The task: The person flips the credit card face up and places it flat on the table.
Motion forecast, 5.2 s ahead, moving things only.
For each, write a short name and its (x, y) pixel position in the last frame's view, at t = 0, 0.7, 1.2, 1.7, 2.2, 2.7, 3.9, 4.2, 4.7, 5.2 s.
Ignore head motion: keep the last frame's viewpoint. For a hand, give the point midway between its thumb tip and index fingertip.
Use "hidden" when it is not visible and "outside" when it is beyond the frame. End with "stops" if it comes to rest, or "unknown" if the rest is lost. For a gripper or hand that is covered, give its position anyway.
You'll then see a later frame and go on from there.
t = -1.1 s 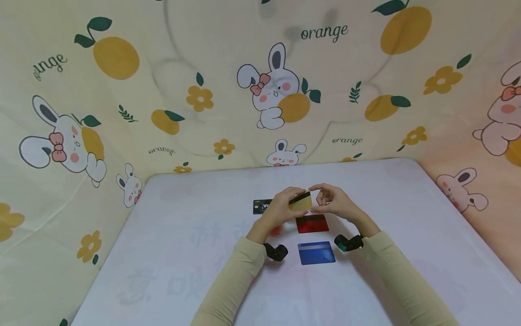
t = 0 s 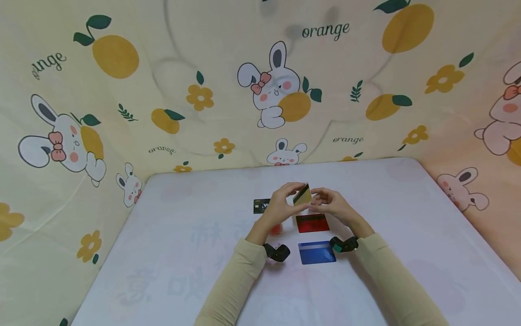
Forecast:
right hand: (315, 201) (310, 203) (307, 205) (306, 206) (305, 206) (306, 206) (312, 204) (314, 203) (316, 201) (319, 199)

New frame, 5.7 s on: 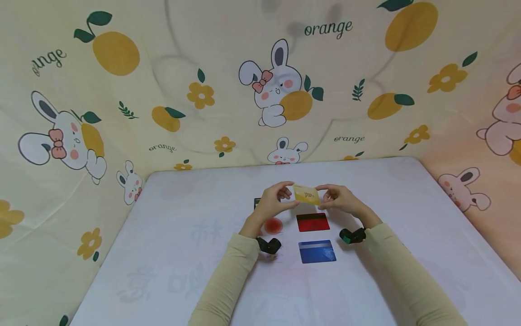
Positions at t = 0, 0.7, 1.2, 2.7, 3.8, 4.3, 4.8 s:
left hand: (301, 193) (300, 197) (300, 200) (298, 203) (297, 203) (298, 204) (300, 210)

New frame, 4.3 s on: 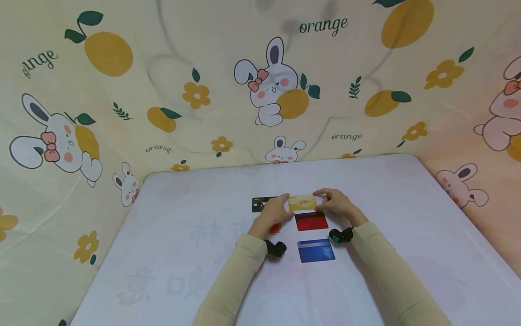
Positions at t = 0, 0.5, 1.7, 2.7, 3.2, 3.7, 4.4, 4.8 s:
left hand: (296, 203) (298, 209) (305, 220) stops
right hand: (319, 201) (320, 201) (326, 216) (326, 220) (326, 220) (326, 218) (327, 216) (328, 214)

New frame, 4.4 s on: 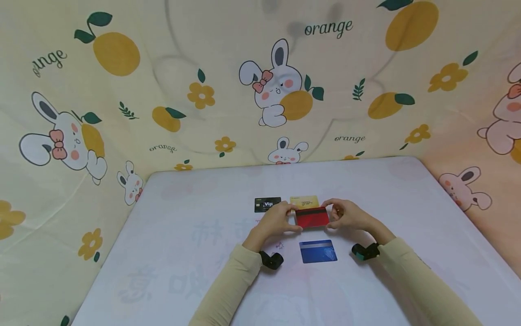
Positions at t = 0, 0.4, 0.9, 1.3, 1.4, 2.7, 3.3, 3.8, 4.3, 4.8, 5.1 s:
red VIP credit card: (312, 217) (312, 216) (312, 215) (311, 214) (311, 214) (308, 212) (306, 212) (305, 212) (305, 210) stops
left hand: (306, 220) (306, 220) (306, 221) (307, 222) (307, 222) (311, 213) (316, 212) (316, 212) (314, 210) (314, 207) (314, 205)
right hand: (329, 217) (330, 215) (328, 213) (326, 211) (325, 210) (321, 209) (319, 211) stops

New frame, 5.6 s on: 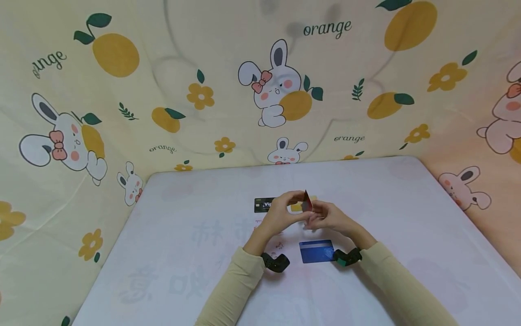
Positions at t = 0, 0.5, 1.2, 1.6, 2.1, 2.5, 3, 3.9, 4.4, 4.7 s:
left hand: (314, 204) (313, 203) (311, 200) (310, 199) (310, 199) (309, 200) (308, 200) (305, 202) stops
right hand: (309, 215) (308, 216) (309, 215) (310, 216) (309, 216) (310, 216) (312, 215) (317, 214) (320, 212) (321, 211)

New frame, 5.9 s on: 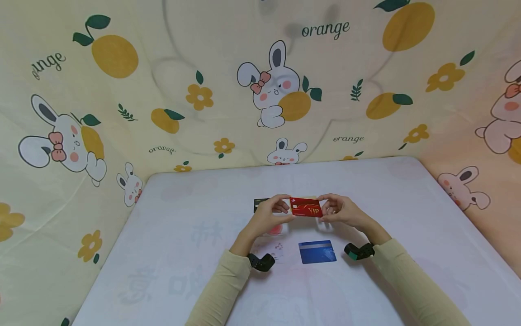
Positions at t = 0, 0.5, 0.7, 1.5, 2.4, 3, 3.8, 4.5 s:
red VIP credit card: (306, 207) (305, 208) (305, 209) (307, 213) (307, 217) (309, 220) (308, 223) (308, 224)
left hand: (298, 207) (297, 209) (297, 210) (297, 215) (298, 219) (300, 222) stops
right hand: (323, 209) (323, 210) (323, 210) (324, 213) (325, 217) (327, 219) stops

